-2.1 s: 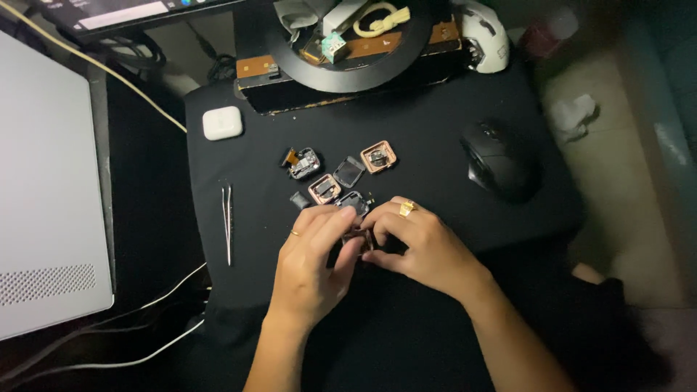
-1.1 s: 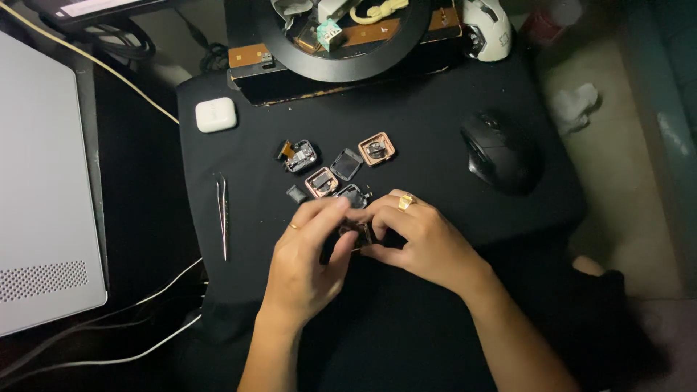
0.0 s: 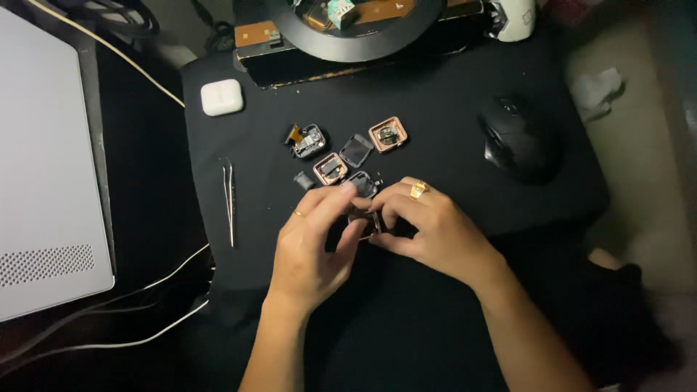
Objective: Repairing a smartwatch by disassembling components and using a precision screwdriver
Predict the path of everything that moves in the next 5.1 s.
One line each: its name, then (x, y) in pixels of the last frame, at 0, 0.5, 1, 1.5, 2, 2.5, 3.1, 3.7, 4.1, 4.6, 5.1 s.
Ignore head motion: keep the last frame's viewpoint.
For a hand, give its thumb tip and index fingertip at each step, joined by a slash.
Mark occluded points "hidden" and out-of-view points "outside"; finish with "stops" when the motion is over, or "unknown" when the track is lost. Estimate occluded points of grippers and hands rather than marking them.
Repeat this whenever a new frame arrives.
dark precision screwdriver: (355, 210) (355, 210) (354, 210) (348, 207) (348, 206) (345, 202) (287, 193) (263, 181) (257, 182) (253, 184) (327, 201)
left hand: (361, 216)/(351, 184) (360, 218)/(350, 184) (362, 220)/(351, 184) (359, 213)/(344, 175) (357, 213)/(340, 181) (356, 212)/(336, 181) (322, 203)/(244, 159) (290, 188)/(272, 172) (283, 188)/(264, 173) (283, 190)/(261, 174) (350, 224)/(310, 180)

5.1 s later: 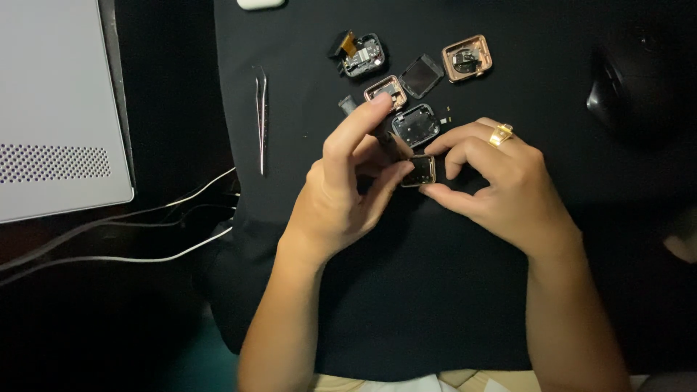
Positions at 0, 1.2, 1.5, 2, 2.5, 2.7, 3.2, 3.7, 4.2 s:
left hand: (407, 170)/(374, 105) (424, 176)/(442, 150) (418, 171)/(434, 145) (414, 173)/(430, 146) (422, 163)/(413, 142) (415, 168)/(423, 144) (415, 171)/(416, 139) (428, 164)/(419, 143) (408, 172)/(425, 144)

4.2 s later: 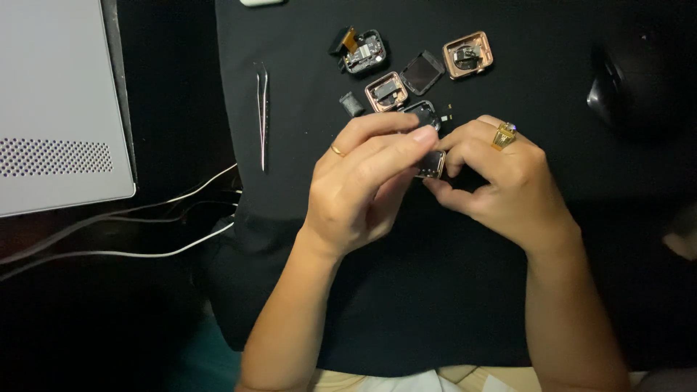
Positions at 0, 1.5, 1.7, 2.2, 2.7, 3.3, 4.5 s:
left hand: (407, 164)/(424, 136) (428, 161)/(411, 137) (419, 158)/(418, 128) (410, 158)/(422, 122) (410, 161)/(419, 133) (426, 166)/(422, 141) (347, 127)/(327, 96)
right hand: (424, 172)/(456, 178) (427, 169)/(455, 177) (425, 169)/(457, 177) (428, 170)/(453, 173) (427, 172)/(423, 160) (430, 176)/(428, 165) (429, 173)/(440, 153)

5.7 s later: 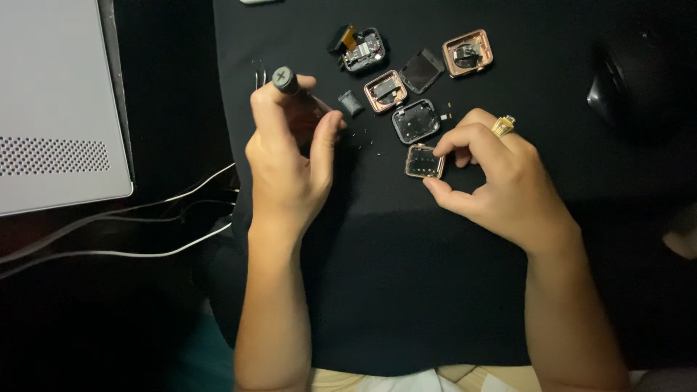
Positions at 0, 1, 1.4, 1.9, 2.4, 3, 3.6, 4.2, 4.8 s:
dark precision screwdriver: (305, 99) (397, 138) (400, 142) hidden hidden hidden hidden hidden hidden
left hand: (333, 114)/(307, 85) (416, 159)/(389, 108) (416, 163)/(393, 114) (428, 162)/(459, 161) (432, 160)/(435, 140) (426, 165)/(433, 139) (427, 165)/(429, 142) (430, 162)/(428, 140) (436, 164)/(434, 145)
right hand: (431, 175)/(443, 152) (434, 174)/(443, 150) (432, 174)/(442, 151) (447, 174)/(446, 155) (433, 174)/(444, 153) (431, 171)/(445, 152) (432, 173)/(443, 152) (436, 173)/(444, 153) (439, 173)/(446, 153)

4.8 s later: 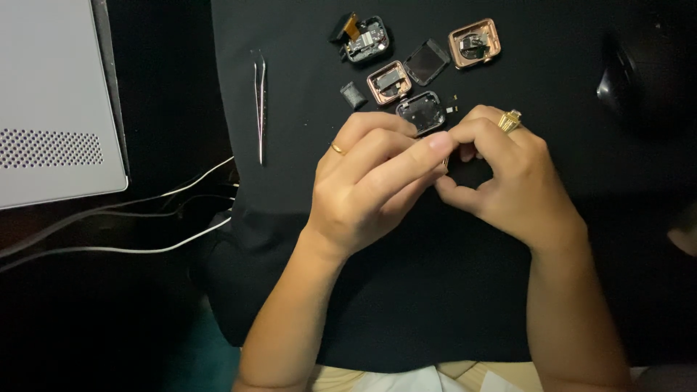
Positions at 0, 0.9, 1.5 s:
left hand: (440, 158)/(440, 139) (430, 167)/(431, 132) (414, 156)/(432, 123)

